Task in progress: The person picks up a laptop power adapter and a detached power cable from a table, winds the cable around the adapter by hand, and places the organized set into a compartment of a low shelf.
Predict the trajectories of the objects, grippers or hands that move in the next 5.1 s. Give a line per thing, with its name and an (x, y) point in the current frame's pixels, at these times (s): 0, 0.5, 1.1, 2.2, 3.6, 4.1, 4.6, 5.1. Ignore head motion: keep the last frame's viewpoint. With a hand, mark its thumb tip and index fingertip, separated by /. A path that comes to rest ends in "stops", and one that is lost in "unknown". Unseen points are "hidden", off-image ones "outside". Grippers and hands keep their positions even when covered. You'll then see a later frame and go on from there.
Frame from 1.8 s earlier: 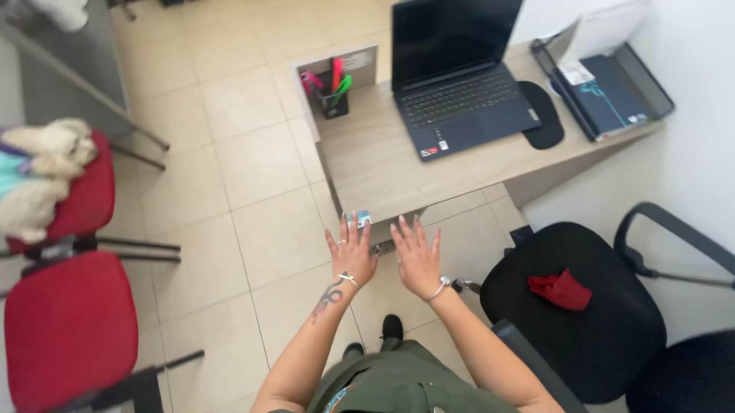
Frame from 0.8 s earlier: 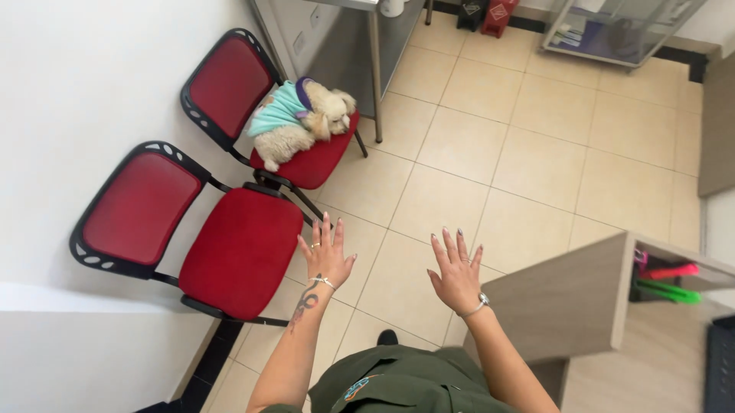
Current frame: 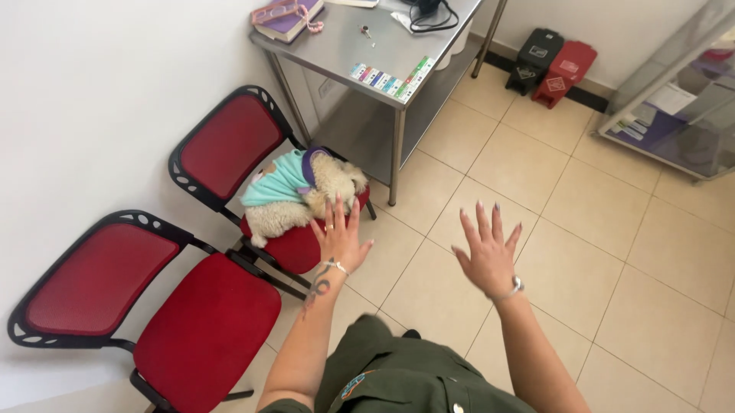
black laptop power adapter with cord: (426, 5) (426, 5) (426, 5) outside (301, 358) outside outside outside
black detached power cable: (438, 17) (438, 17) (438, 17) (423, 24) (329, 273) outside outside outside
left hand: (370, 242)/(356, 200) (385, 115)/(369, 72) (381, 58)/(360, 26) (379, 35)/(345, 31) outside outside outside outside
right hand: (456, 250)/(461, 213) (456, 116)/(457, 76) (429, 51)/(430, 17) (403, 10)/outside (324, 325)/(304, 356) outside outside outside

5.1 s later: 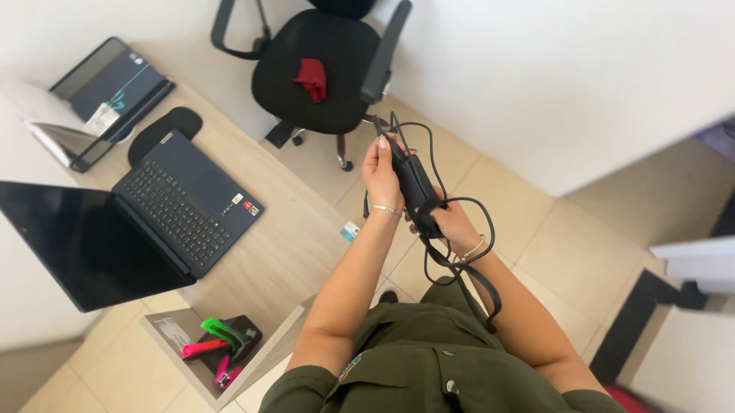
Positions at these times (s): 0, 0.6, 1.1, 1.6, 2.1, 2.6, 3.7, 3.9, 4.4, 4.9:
black laptop power adapter with cord: (415, 186) (338, 118) (258, 174) (235, 208) (166, 232) (66, 203) (100, 255) (116, 239) (178, 183) (194, 188)
black detached power cable: (455, 266) (356, 14) (261, 125) (241, 153) (245, 161) stops
left hand: (381, 139)/(391, 136) (256, 99)/(270, 94) (225, 184)/(230, 198) (227, 197)/(224, 219) (142, 214)/(145, 240) (41, 180)/(17, 212) (81, 231)/(71, 287) (90, 211)/(85, 255) (147, 168)/(158, 185) (209, 172)/(157, 178)
right hand: (415, 212)/(415, 198) (363, 135)/(340, 117) (281, 182)/(250, 165) (263, 202)/(242, 195) (268, 191)/(245, 194) (269, 178)/(224, 168) (116, 70)/(106, 66) (179, 130)/(128, 97) (163, 159)/(155, 161) (156, 130)/(158, 128)

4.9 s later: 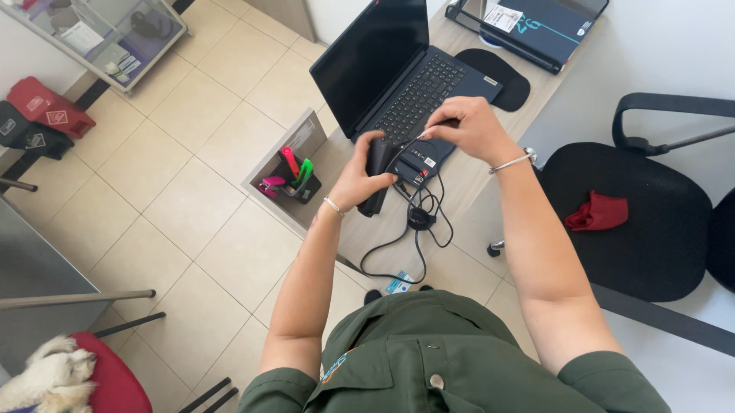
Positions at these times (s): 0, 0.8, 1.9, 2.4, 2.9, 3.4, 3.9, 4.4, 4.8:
black laptop power adapter with cord: (377, 174) (382, 194) (374, 214) (355, 191) (371, 208) (359, 215) (375, 198) (375, 200) (366, 191)
left hand: (398, 179)/(384, 132) (375, 196)/(384, 188) (330, 152)/(344, 158) (299, 131)/(320, 148) (376, 142)/(381, 152) (366, 143)/(370, 173) (342, 144)/(375, 154) (355, 140)/(378, 149) (315, 128)/(338, 144)
right hand: (422, 133)/(427, 133) (378, 164)/(384, 166) (373, 190)/(380, 193) (406, 184)/(405, 185) (378, 162)/(383, 164) (385, 165)/(392, 170) (371, 183)/(366, 176) (368, 181)/(372, 168) (386, 195)/(382, 198)

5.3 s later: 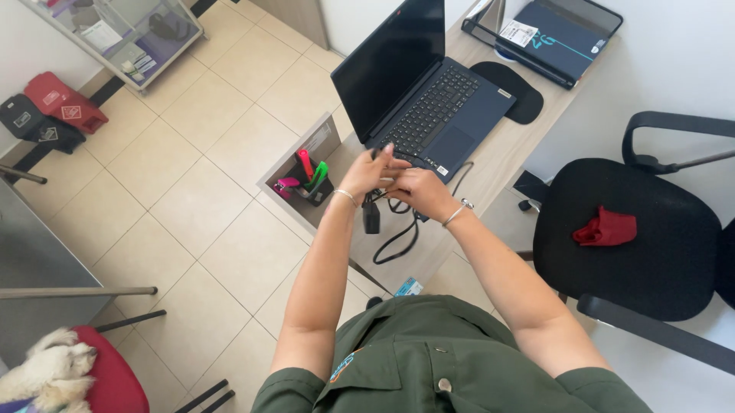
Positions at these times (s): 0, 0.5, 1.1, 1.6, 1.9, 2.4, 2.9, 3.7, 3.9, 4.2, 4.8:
black laptop power adapter with cord: (371, 217) (371, 220) (369, 196) (337, 178) (314, 176) (308, 127) (286, 94) (317, 92) (331, 73) (345, 83) (412, 76)
left hand: (390, 142)/(388, 164) (402, 169)/(401, 181) (351, 121)/(363, 132) (276, 68)/(296, 83) (223, 52)/(250, 63) outside outside outside outside outside outside
right hand: (386, 195)/(389, 191) (390, 192)/(408, 177) (413, 181)/(416, 171) (420, 168)/(419, 160) (433, 172)/(429, 163) (439, 176)/(436, 173) (460, 191)/(462, 176) (529, 199)/(531, 189) (538, 207)/(539, 198) (566, 237)/(569, 223) (598, 309)/(595, 301)

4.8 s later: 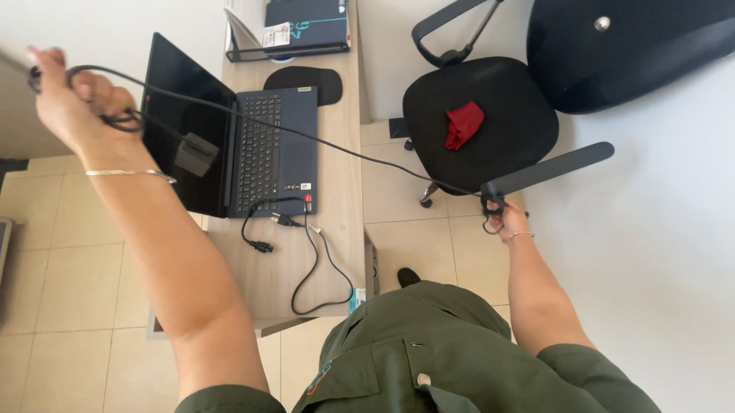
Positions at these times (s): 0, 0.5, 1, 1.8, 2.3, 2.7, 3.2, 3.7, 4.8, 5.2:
black laptop power adapter with cord: (196, 155) (390, 184) (396, 191) (383, 194) (386, 202) (384, 184) (381, 191) (376, 211) (352, 189) (391, 221)
left hand: (23, 57)/(51, 43) (356, 65)/(377, 80) (400, 110)/(418, 117) (420, 156)/(410, 120) (399, 134)/(410, 109) (353, 106)/(374, 121) (331, 105)/(352, 119) (386, 130)/(388, 142) (379, 137)/(393, 154) (411, 171)/(402, 152)
right hand: (499, 206)/(493, 201) (463, 199)/(457, 189) (446, 137)/(439, 147) (389, 151)/(394, 141) (388, 126)/(410, 102) (387, 175)/(402, 147) (407, 199)/(398, 205) (400, 177)/(409, 175) (394, 156)/(388, 153) (382, 164)/(387, 161)

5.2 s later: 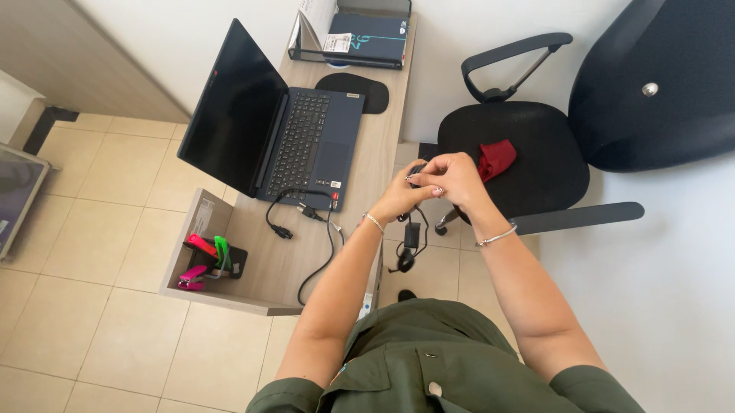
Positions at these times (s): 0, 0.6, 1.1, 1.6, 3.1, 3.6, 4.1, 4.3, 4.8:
black laptop power adapter with cord: (411, 235) (404, 226) (394, 201) (389, 228) (397, 223) (405, 230) (400, 207) (395, 209) (380, 211)
left hand: (440, 191)/(434, 172) (428, 181)/(418, 189) (395, 140)/(414, 151) (394, 144)/(406, 160) (417, 160)/(419, 172) (435, 174)/(434, 175) (396, 146)/(407, 152) (387, 137)/(399, 147) (386, 141)/(396, 155)
right hand: (414, 179)/(419, 177) (407, 167)/(392, 158) (412, 197)/(417, 181) (432, 216)/(426, 214) (424, 191)/(422, 185) (415, 192)/(413, 192) (404, 209)/(425, 175) (399, 223)/(405, 208) (436, 201)/(431, 201)

